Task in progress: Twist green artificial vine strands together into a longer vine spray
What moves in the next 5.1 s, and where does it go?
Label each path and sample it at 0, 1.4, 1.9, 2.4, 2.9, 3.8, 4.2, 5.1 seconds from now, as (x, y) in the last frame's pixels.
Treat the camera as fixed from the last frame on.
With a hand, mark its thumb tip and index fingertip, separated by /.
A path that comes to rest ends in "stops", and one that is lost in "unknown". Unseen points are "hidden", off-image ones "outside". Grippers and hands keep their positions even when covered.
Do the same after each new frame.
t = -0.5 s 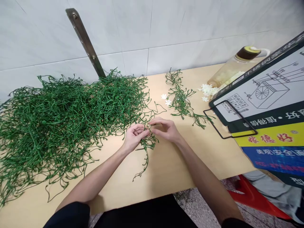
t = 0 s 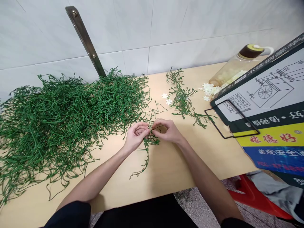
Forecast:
left hand: (151, 131)/(149, 126) (155, 134)/(151, 135) (148, 126)/(142, 129) (147, 127)/(146, 127) (147, 128)/(147, 126) (152, 130)/(150, 129) stops
right hand: (153, 131)/(152, 130) (154, 133)/(154, 137) (156, 128)/(153, 131) (162, 118)/(160, 121) (162, 117)/(158, 116) (153, 129)/(149, 125) (150, 133)/(149, 130) (152, 129)/(148, 130)

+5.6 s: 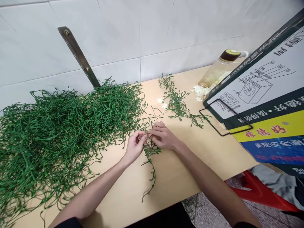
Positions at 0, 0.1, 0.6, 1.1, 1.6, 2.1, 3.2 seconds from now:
right hand: (152, 135)/(145, 134) (153, 136)/(145, 134) (148, 138)/(147, 139) (148, 134)/(143, 133) (146, 136)/(144, 132) (149, 135)/(148, 135) (152, 129)/(147, 127)

